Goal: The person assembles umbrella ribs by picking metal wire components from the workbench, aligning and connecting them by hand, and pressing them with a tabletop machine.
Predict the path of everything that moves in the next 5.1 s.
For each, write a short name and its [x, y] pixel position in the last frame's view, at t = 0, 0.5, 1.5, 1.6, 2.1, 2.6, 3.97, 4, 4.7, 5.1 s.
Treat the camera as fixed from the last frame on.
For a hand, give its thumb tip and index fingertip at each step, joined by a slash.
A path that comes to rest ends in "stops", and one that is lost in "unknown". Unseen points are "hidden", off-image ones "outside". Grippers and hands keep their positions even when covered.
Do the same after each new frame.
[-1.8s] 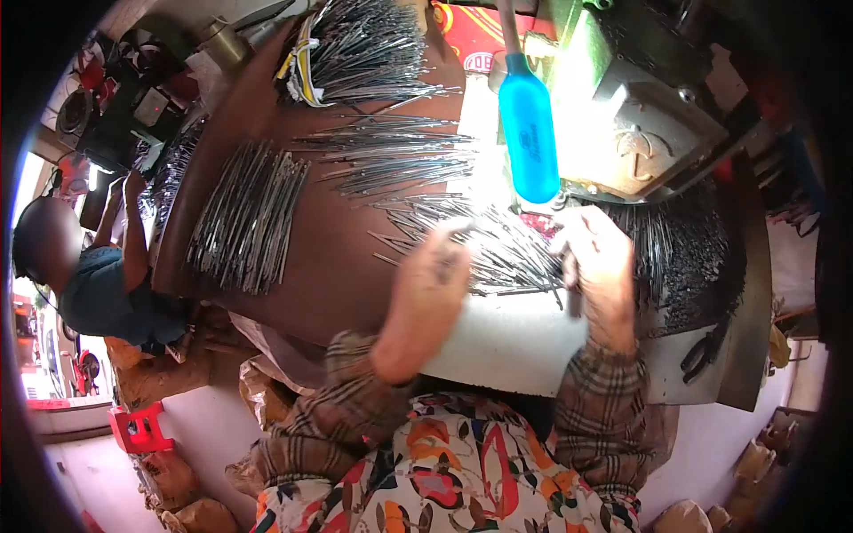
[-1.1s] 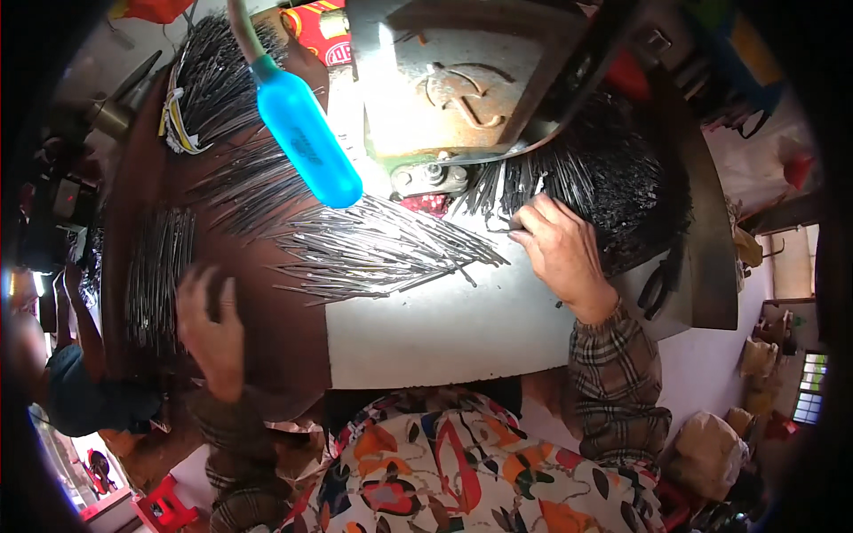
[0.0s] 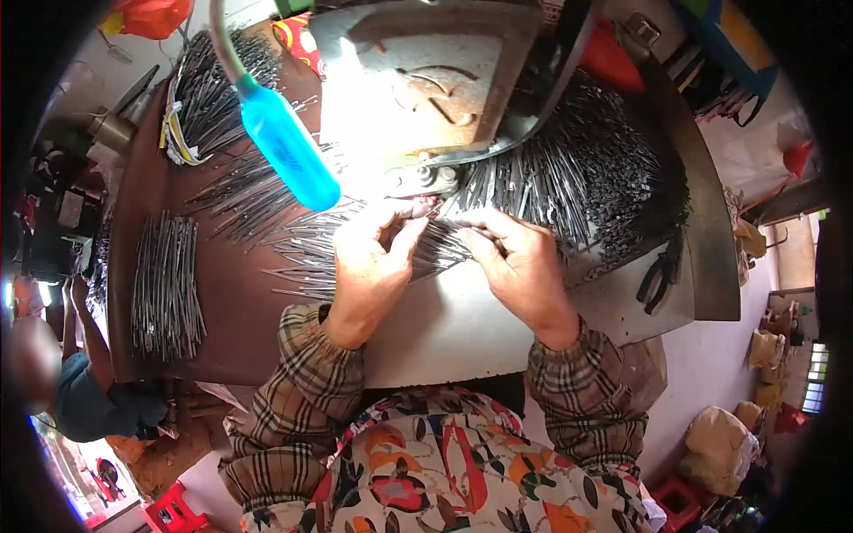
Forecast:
hinged metal umbrella rib: [437, 217] [414, 211] [423, 173] [426, 173] [427, 200] [441, 224] [392, 242] [392, 242] [418, 228] [431, 207]
left hand: [424, 218]/[425, 204] [408, 227]/[405, 222] [404, 211]/[405, 207] [397, 197]/[400, 192] [427, 199]/[417, 198] [418, 233]/[429, 221] [398, 211]/[407, 198] [400, 212]/[408, 197] [415, 206]/[418, 192] [422, 191]/[425, 184]
right hand: [469, 234]/[462, 219] [440, 225]/[431, 209] [450, 189]/[444, 195] [455, 189]/[446, 197] [447, 198]/[443, 203] [475, 223]/[471, 221] [424, 207]/[415, 209] [422, 206]/[413, 209] [423, 206]/[418, 210] [435, 185]/[437, 192]

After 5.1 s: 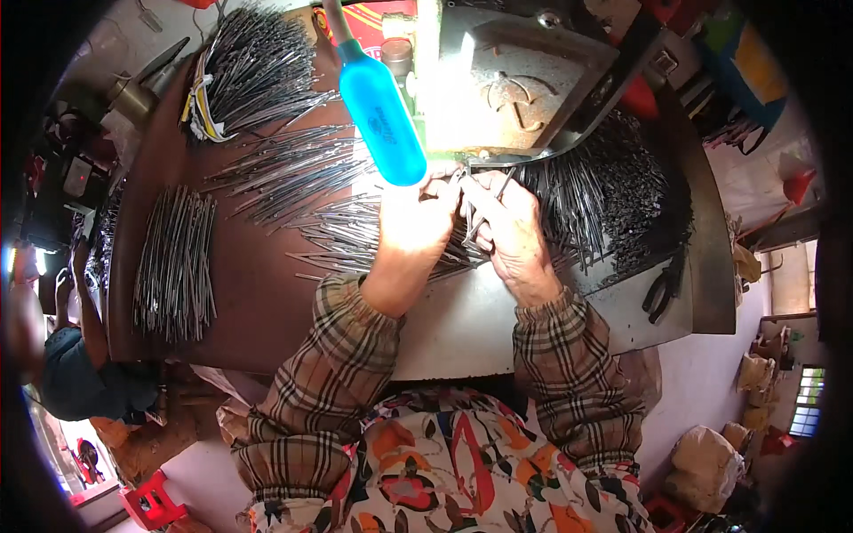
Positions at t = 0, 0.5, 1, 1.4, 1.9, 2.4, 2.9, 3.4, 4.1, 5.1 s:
hinged metal umbrella rib: [464, 207] [463, 200] [467, 204] [432, 259] [469, 255] [459, 251] [467, 260] [459, 221] [500, 177] [508, 174]
short metal strut: hidden hidden hidden hidden hidden hidden hidden [436, 264] [449, 195] [448, 172]
left hand: [456, 190]/[459, 184] [459, 183]/[451, 168] [453, 190]/[455, 176] [461, 192]/[459, 187] [449, 183]/[450, 187] [455, 179]/[452, 170] [423, 229]/[429, 210] [442, 271]/[434, 252] [430, 209]/[435, 192] [424, 181]/[432, 172]
right hand: [470, 186]/[471, 193] [471, 183]/[464, 185] [472, 183]/[467, 189] [477, 185]/[462, 194] [476, 205]/[468, 209] [475, 203]/[465, 204] [477, 199]/[474, 205] [473, 198]/[467, 205] [501, 184]/[492, 178] [510, 169]/[500, 156]

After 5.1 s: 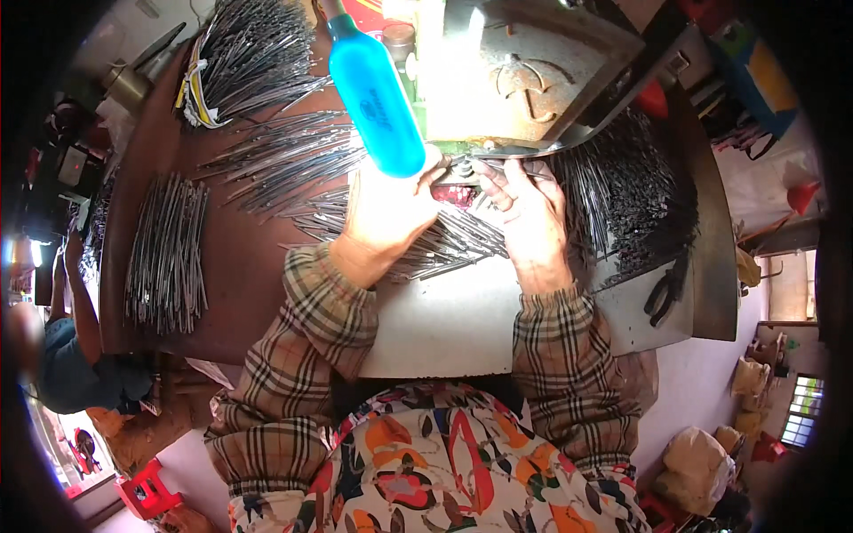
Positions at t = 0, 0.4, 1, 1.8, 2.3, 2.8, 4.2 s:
hinged metal umbrella rib: [513, 167] [518, 165] [475, 260] [463, 281] [428, 245] [440, 240] [436, 239]
short metal strut: [450, 163] [454, 159] [445, 263] [465, 313] [469, 263] [458, 256] [466, 253]
left hand: [425, 172]/[434, 162] [431, 166]/[434, 159] [419, 237]/[423, 237] [423, 220]/[434, 214] [447, 202]/[441, 179] [455, 207]/[453, 177] [443, 257]/[446, 237]
right hand: [515, 162]/[505, 148] [511, 162]/[504, 151] [521, 267]/[521, 271] [560, 270]/[567, 260] [462, 192]/[461, 194] [462, 189]/[459, 194] [467, 170]/[465, 181]

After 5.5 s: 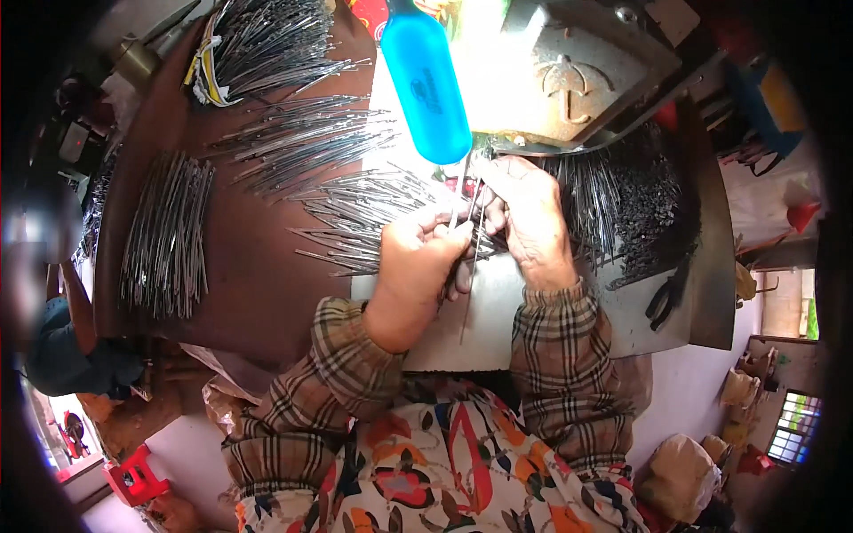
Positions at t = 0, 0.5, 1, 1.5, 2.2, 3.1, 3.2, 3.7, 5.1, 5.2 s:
hinged metal umbrella rib: [456, 220] [455, 229] [232, 195] [189, 213] hidden hidden hidden hidden hidden hidden
thin dark metal rod: hidden hidden hidden hidden hidden [339, 89] [339, 89] [305, 90] [337, 85] [336, 86]
left hand: [471, 233]/[475, 231] [470, 230]/[479, 236] [248, 229]/[230, 196] [193, 248]/[168, 217] [255, 119]/[239, 113] [330, 113]/[315, 119] [338, 117]/[322, 120] [271, 116]/[263, 111] [314, 96]/[313, 87] [315, 99]/[315, 91]
right hand: [488, 168]/[481, 179] [486, 171]/[478, 185] [497, 179]/[485, 189] [558, 189]/[549, 196] [560, 206]/[557, 213] [560, 207]/[558, 217] [563, 206]/[559, 216] [369, 150]/[374, 126] [391, 99]/[385, 87] [390, 99]/[384, 87]

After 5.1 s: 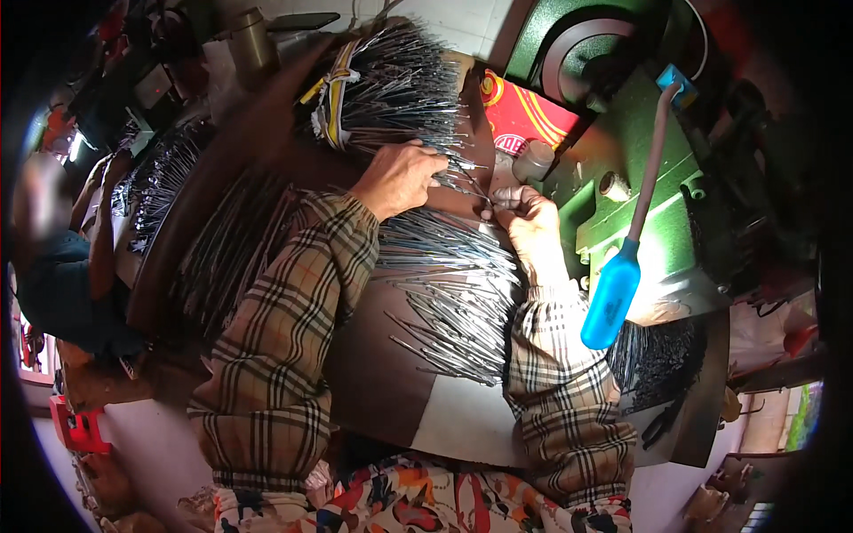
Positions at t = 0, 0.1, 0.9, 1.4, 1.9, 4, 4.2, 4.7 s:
loose bunch of long metal ribs: [440, 243] [440, 243] [440, 243] [440, 243] [407, 228] [419, 241] [405, 243] [430, 252]
left hand: [429, 180]/[432, 172] [428, 183]/[432, 176] [447, 171]/[469, 163] [433, 182]/[430, 172] [327, 191]/[334, 181] [333, 212]/[340, 195] [317, 228]/[312, 195] [308, 247]/[302, 206]
right hand: [496, 212]/[494, 198] [496, 212]/[494, 198] [495, 213]/[492, 199] [515, 234]/[501, 213] [447, 203]/[442, 178] [435, 269]/[452, 212] [405, 261]/[423, 204] [365, 210]/[366, 189]

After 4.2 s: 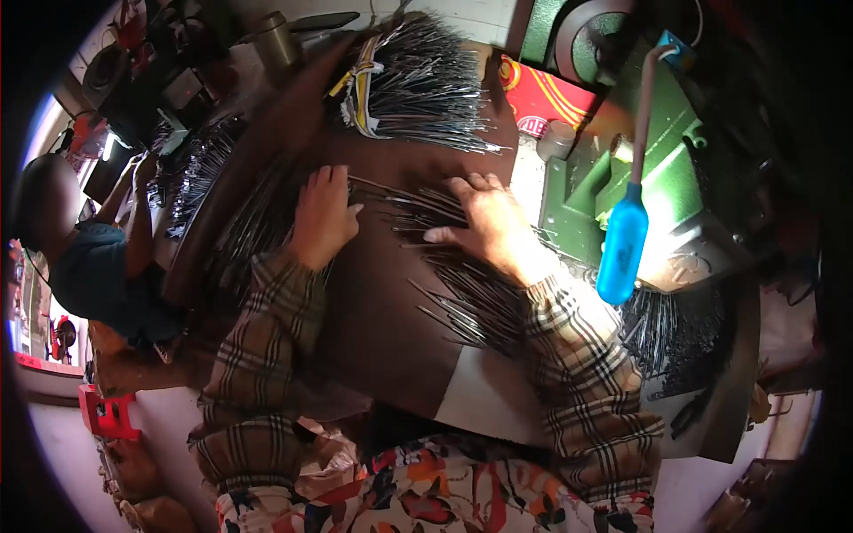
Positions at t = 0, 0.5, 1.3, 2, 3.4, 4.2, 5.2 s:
loose bunch of long metal ribs: [433, 213] [458, 222] [497, 236] stops
short metal strut: hidden hidden hidden hidden [586, 333] [572, 304] [586, 280]
left hand: [352, 210]/[347, 179] [343, 227]/[337, 187] [339, 218]/[338, 194] [404, 252]/[404, 237] [584, 339]/[590, 329] [556, 311]/[555, 294] [570, 287]/[577, 273]
right hand: [437, 239]/[454, 184] [399, 192]/[400, 173] [382, 269]/[378, 240] [640, 376]/[646, 369] [597, 343]/[600, 334] [592, 319]/[590, 308] [594, 300]/[587, 297]

